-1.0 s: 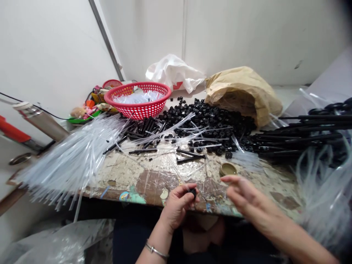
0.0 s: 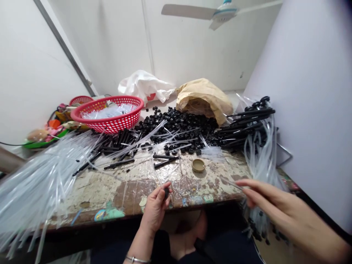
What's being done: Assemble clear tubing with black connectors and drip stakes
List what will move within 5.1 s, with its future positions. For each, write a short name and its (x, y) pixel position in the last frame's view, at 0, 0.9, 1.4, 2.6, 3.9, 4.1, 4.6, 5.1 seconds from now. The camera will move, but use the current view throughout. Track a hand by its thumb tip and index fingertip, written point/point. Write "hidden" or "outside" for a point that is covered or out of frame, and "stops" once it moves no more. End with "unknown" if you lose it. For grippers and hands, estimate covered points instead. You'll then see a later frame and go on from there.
long clear tube: (237, 186) (199, 167) (174, 190) (172, 192) (179, 198) stops
left hand: (163, 190)/(169, 184) (169, 193)/(168, 184) (164, 191)/(163, 184) (166, 193)/(167, 184) (169, 200)/(166, 193) (169, 201)/(167, 193) (168, 201)/(167, 191) (168, 199)/(169, 190)
right hand: (239, 189)/(230, 183) (204, 169)/(203, 171) (180, 190)/(176, 191) (174, 194)/(172, 200) (157, 161)/(156, 159) (149, 160)/(149, 159) (149, 150)/(149, 151) (145, 149)/(147, 150)

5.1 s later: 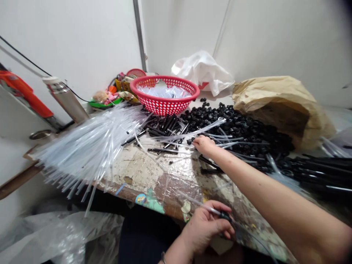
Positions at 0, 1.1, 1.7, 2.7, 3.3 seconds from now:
black round connector: (225, 216) (229, 218) (229, 217) (233, 212) (231, 211)
long clear tube: (250, 234) (267, 242) (262, 239) outside hidden
black drip stake: (210, 163) (204, 158) (265, 184) (338, 260) (285, 247)
short clear tube: hidden hidden (237, 154) (306, 218) (260, 224)
left hand: (232, 226)/(229, 210) (231, 218)/(230, 206) (231, 218)/(229, 207) (235, 215)/(228, 201) (231, 209)/(229, 202)
right hand: (193, 142)/(194, 143) (209, 163)/(206, 157) (252, 159)/(239, 149) (330, 226)/(313, 220) (281, 232)/(266, 225)

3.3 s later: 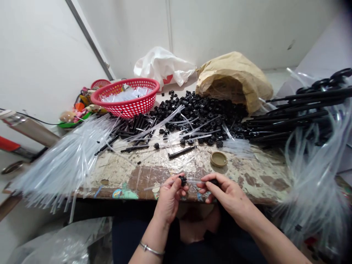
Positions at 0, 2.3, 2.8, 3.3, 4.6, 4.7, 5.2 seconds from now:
black round connector: (183, 180) (290, 99) hidden hidden hidden hidden hidden
black drip stake: (219, 192) (272, 143) (316, 93) hidden hidden hidden hidden
short clear tube: (195, 182) (277, 79) hidden hidden hidden hidden hidden
right hand: (204, 181)/(202, 181) (309, 131)/(294, 141) (348, 83)/(347, 91) (332, 119)/outside unknown

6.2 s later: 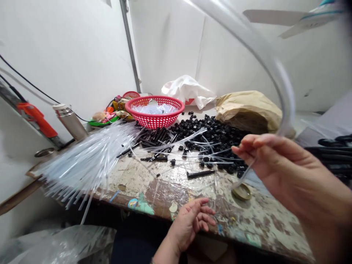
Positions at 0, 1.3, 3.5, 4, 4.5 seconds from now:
black round connector: (173, 162) (173, 162) (207, 192) (208, 193) (199, 190)
long clear tube: (269, 62) (233, 236) (259, 194) (251, 190) (218, 197)
left hand: (200, 202)/(209, 201) (217, 233)/(221, 235) (211, 195)/(209, 184) (209, 194)/(210, 184) (200, 188)/(200, 182)
right hand: (257, 149)/(250, 144) (257, 258)/(240, 247) (263, 196)/(256, 194) (263, 196)/(253, 193) (227, 201)/(219, 200)

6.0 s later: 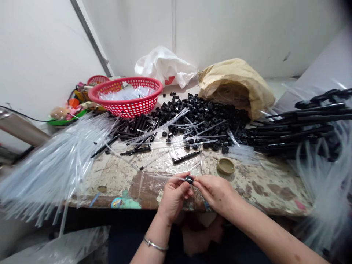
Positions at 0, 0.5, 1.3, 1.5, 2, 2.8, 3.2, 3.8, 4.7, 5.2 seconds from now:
black drip stake: (186, 157) (186, 157) (186, 157) (185, 157) (223, 165) (257, 168) (274, 194) (262, 201) (229, 203) (226, 203)
black round connector: (189, 180) (180, 177) (186, 182) (185, 180) (186, 180) (177, 174) (178, 175) (169, 170) (188, 177) (187, 177)
long clear tube: (195, 185) (211, 186) (221, 204) (214, 198) (220, 203) (227, 206) (227, 209) (215, 206) hidden hidden
short clear tube: hidden hidden hidden hidden (192, 141) (218, 155) (230, 162) (217, 170) (200, 181) (199, 181)
left hand: (189, 183)/(188, 174) (177, 175)/(179, 171) (184, 178)/(185, 174) (182, 177)/(182, 173) (184, 177)/(185, 172) (176, 173)/(163, 161) (177, 174)/(157, 164) (170, 169)/(159, 156) (185, 175)/(185, 171) (184, 174)/(185, 172)
right hand: (196, 184)/(194, 191) (229, 200)/(225, 198) (188, 164)/(181, 166) (175, 165)/(173, 163) (201, 135)/(197, 136) (241, 165)/(237, 164) (241, 159)/(238, 161) (235, 166)/(229, 165) (210, 180)/(208, 181) (208, 181)/(207, 182)

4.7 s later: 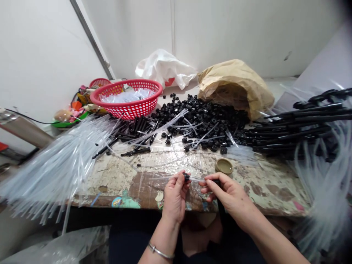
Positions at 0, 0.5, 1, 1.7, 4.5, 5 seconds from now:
left hand: (183, 175)/(183, 171) (182, 174)/(183, 172) (182, 175)/(183, 173) (182, 175)/(184, 172) (183, 182)/(187, 178) (182, 184)/(186, 180)

